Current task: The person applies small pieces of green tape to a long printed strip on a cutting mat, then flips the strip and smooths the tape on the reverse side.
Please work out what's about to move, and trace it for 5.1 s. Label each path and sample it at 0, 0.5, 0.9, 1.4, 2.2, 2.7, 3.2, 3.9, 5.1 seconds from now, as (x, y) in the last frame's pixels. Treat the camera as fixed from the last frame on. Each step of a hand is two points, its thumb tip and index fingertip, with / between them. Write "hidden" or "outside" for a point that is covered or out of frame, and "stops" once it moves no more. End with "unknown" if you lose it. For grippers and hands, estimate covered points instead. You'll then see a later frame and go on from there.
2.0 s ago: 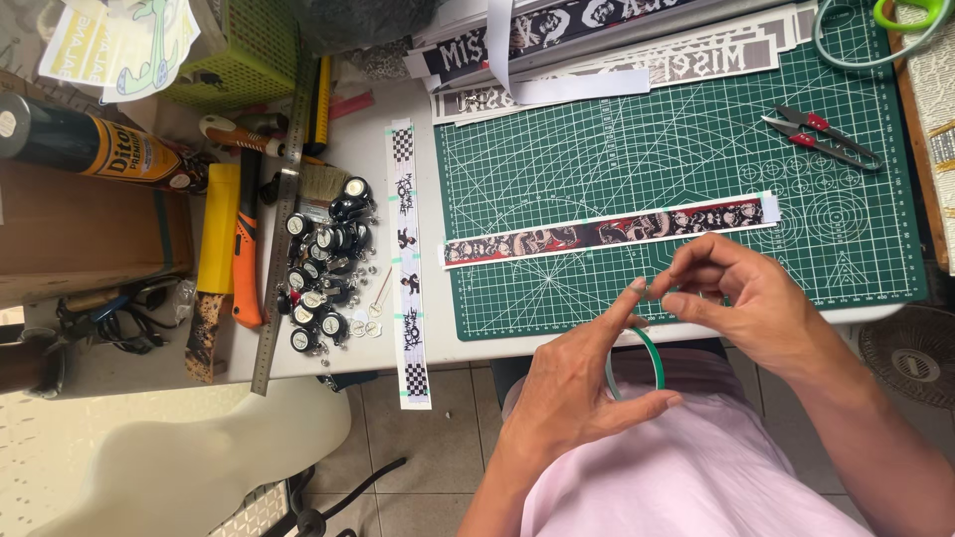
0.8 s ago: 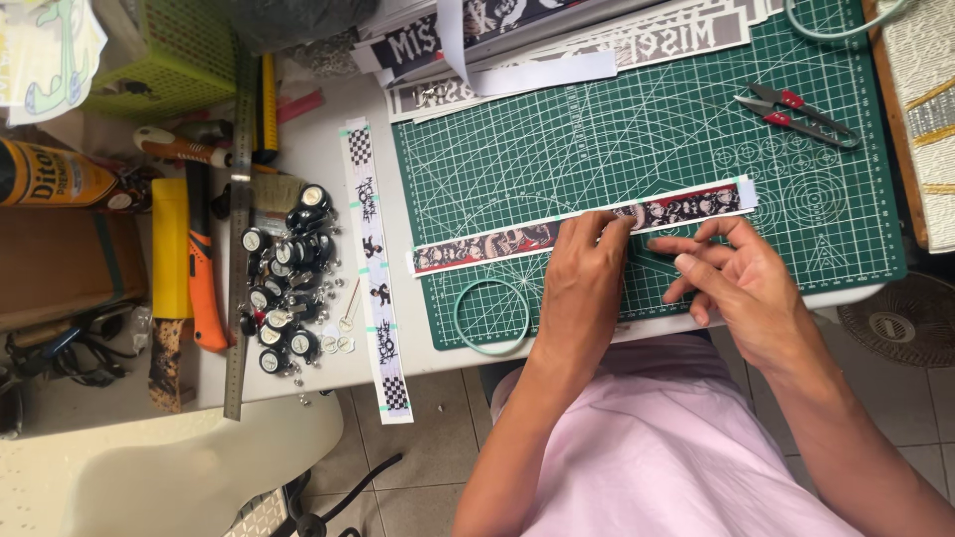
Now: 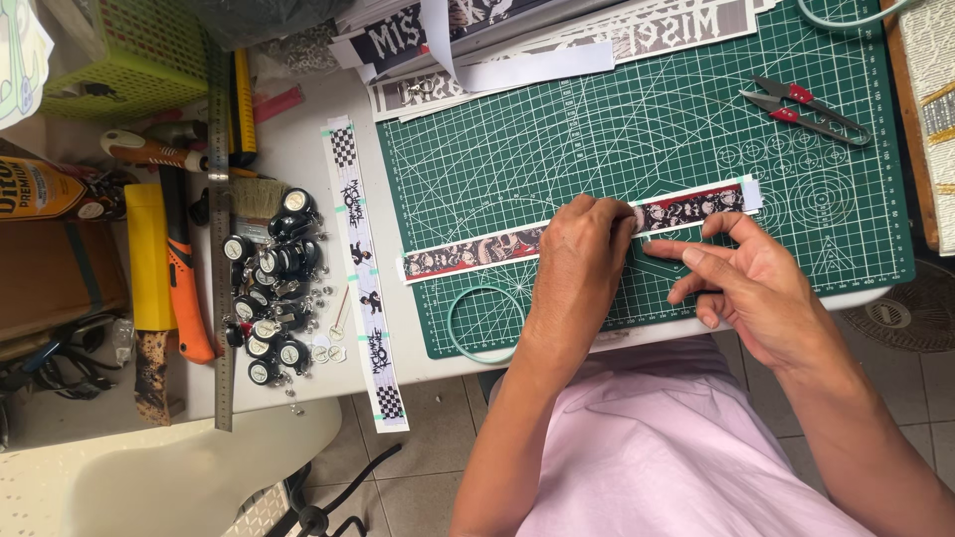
green tape roll: (486, 324) (486, 324) (486, 324) (486, 324) (486, 324) (486, 324) (486, 324) (486, 324) (565, 338)
left hand: (630, 219)/(629, 217) (643, 220)/(631, 219) (641, 217)/(628, 220) (644, 221)/(629, 223) (639, 224)/(625, 226) (642, 230)/(624, 228) (511, 284)/(517, 266) (508, 359)/(488, 343) (587, 390)/(538, 303)
right hand: (700, 246)/(701, 234) (700, 238)/(702, 231) (704, 240)/(705, 230) (682, 274)/(682, 249) (666, 287)/(652, 244) (673, 293)/(652, 247) (700, 240)/(679, 230) (631, 321)/(617, 300) (602, 395)/(587, 375)

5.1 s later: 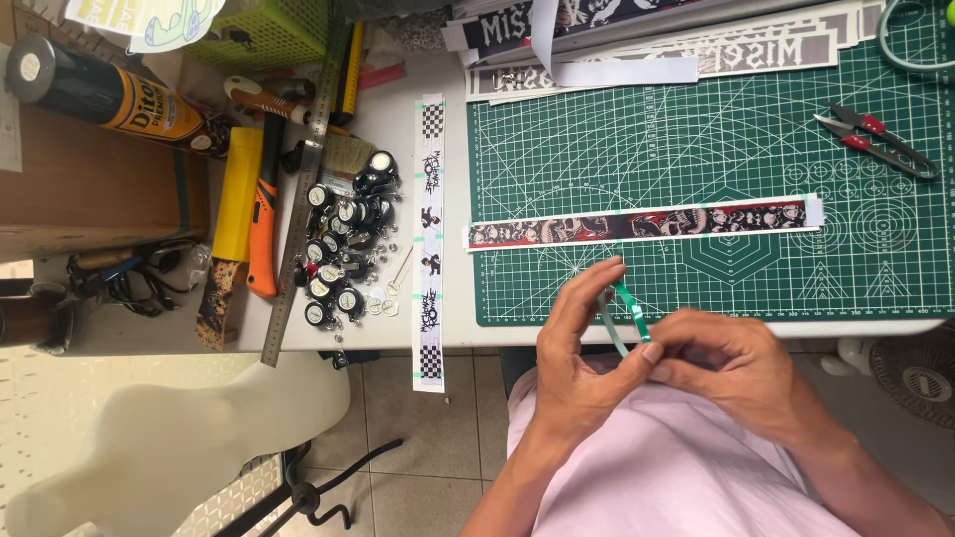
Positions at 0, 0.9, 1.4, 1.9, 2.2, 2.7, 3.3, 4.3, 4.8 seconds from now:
green tape roll: (625, 319) (652, 341) (666, 353) (663, 373) (672, 383) (656, 388) (632, 378) (647, 391) (647, 390)
red and black thread snips: (874, 142) (874, 142) (874, 142) (874, 142) (874, 142) (858, 134) (684, 318) (667, 322) (668, 329)
left hand: (659, 347)/(621, 265) (688, 378)/(660, 295) (703, 389)/(667, 297) (693, 392)/(667, 288) (694, 414)/(684, 299) (670, 404)/(666, 293) (646, 390)/(635, 285) (663, 412)/(659, 304) (662, 413)/(656, 303)
right hand: (659, 372)/(645, 352) (673, 328)/(673, 308) (675, 311)/(675, 291) (677, 307)/(677, 287) (686, 311)/(666, 297) (849, 167)/(888, 121) (716, 314)/(686, 312) (674, 329)/(674, 344) (674, 330)/(685, 351)

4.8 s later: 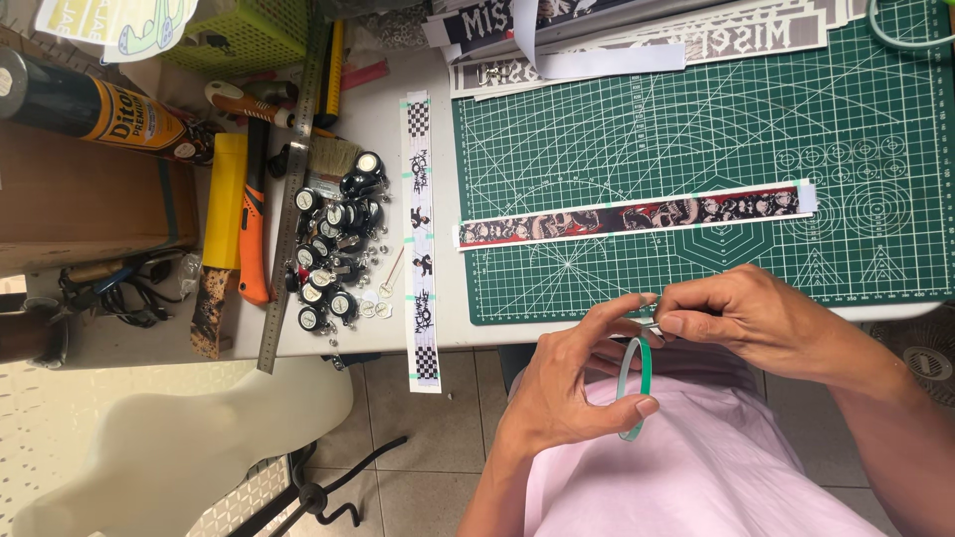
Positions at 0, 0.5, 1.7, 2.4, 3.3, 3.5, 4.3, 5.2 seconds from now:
green tape roll: (636, 386) (625, 380) (653, 331) (590, 132) (576, 120) stops
red and black thread snips: (657, 322) (767, 188) (836, 122) stops
left hand: (651, 409)/(643, 297) (645, 399)/(621, 280) (655, 336)/(670, 271) (654, 207)/(640, 132) (557, 268)/(503, 229) (558, 267)/(504, 226) (564, 266)/(510, 227) (561, 267)/(514, 224)
right hand: (662, 323)/(675, 344) (756, 203)/(756, 182) (706, 293)/(717, 266) (750, 280)/(751, 252) (469, 205)/(506, 191) (465, 209)/(502, 193) (469, 218)/(503, 201) (481, 208)/(491, 190)

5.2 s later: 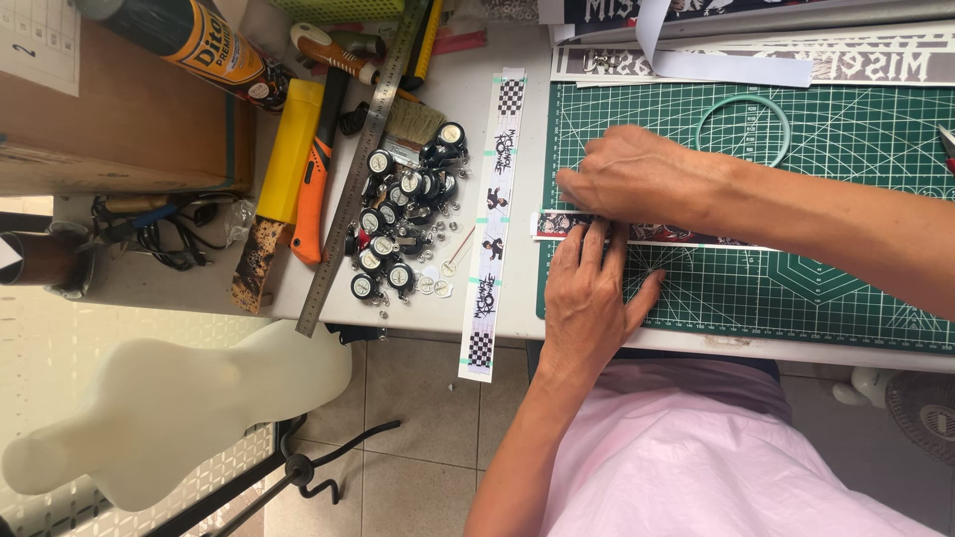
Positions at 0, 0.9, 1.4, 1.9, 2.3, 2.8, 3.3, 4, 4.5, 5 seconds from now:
green tape roll: (743, 134) (743, 134) (766, 136) (777, 156) (757, 271) (793, 310) (752, 310) (737, 303) (741, 304) (794, 359)
left hand: (660, 275)/(618, 223) (661, 267)/(623, 216) (666, 269)/(628, 218) (638, 268)/(625, 234) (784, 335)/(694, 201) (776, 328)/(702, 225) (751, 325)/(688, 228) (658, 270)/(694, 249) (681, 291)/(674, 250) (772, 391)/(739, 271)
right hand: (579, 201)/(591, 185) (619, 206)/(625, 166) (753, 171)/(747, 151) (780, 192)/(776, 180) (778, 314)/(758, 294) (796, 306)/(766, 279) (769, 332)/(741, 304) (745, 340)/(744, 307) (742, 334)/(751, 312) (768, 325)/(762, 301)

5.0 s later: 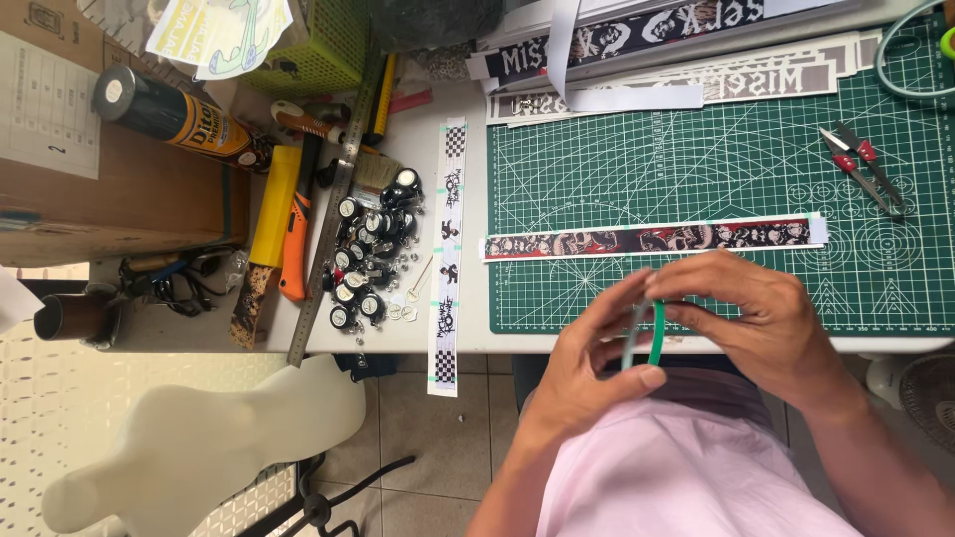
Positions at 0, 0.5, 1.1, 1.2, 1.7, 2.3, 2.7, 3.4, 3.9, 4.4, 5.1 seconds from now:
green tape roll: (645, 337) (616, 306) (648, 333) (649, 338) (651, 360) (668, 391) (639, 392) (627, 386) (629, 390) (627, 390) (620, 314)
red and black thread snips: (861, 169) (861, 169) (861, 169) (861, 169) (861, 169) (861, 169) (871, 135) (647, 318) (648, 324) (650, 327) (835, 131)
left hand: (663, 373)/(642, 271) (659, 330)/(609, 258) (688, 374)/(629, 287) (690, 383)/(632, 293) (684, 394)/(655, 295) (680, 429)/(679, 317) (657, 415)/(648, 305) (643, 412)/(639, 298) (646, 415)/(642, 301) (647, 413)/(639, 299) (659, 350)/(598, 266)
right hand: (669, 316)/(658, 294) (656, 312)/(651, 286) (657, 317)/(662, 300) (657, 315)/(661, 300) (660, 309)/(663, 294) (709, 300)/(694, 287) (866, 154)/(892, 136) (674, 313)/(663, 335) (672, 326)/(664, 339) (674, 330)/(676, 335) (691, 299)/(676, 285)

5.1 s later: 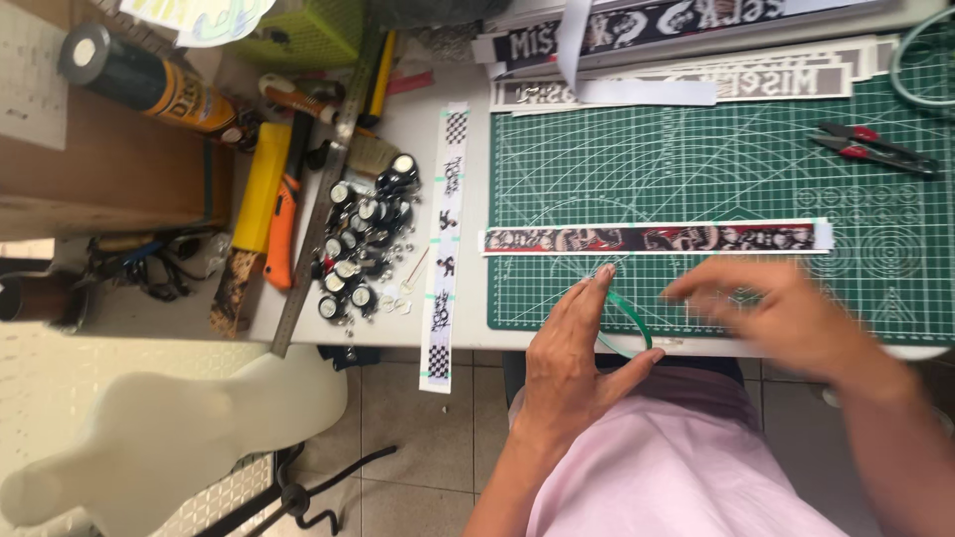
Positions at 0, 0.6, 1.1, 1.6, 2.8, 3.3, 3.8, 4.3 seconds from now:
green tape roll: (622, 321) (778, 139) (750, 155) stops
left hand: (658, 356)/(602, 270) (619, 332)/(543, 271) (624, 333)/(548, 280) (603, 324)/(562, 276) (536, 295)/(556, 278) (535, 288)/(560, 267) stops
right hand: (690, 305)/(674, 290) (770, 174)/(780, 150) (585, 288)/(589, 264) (593, 287)/(607, 265) (577, 235)/(574, 217) (555, 236)/(551, 220) (552, 239)/(548, 219) (548, 241)/(547, 214)

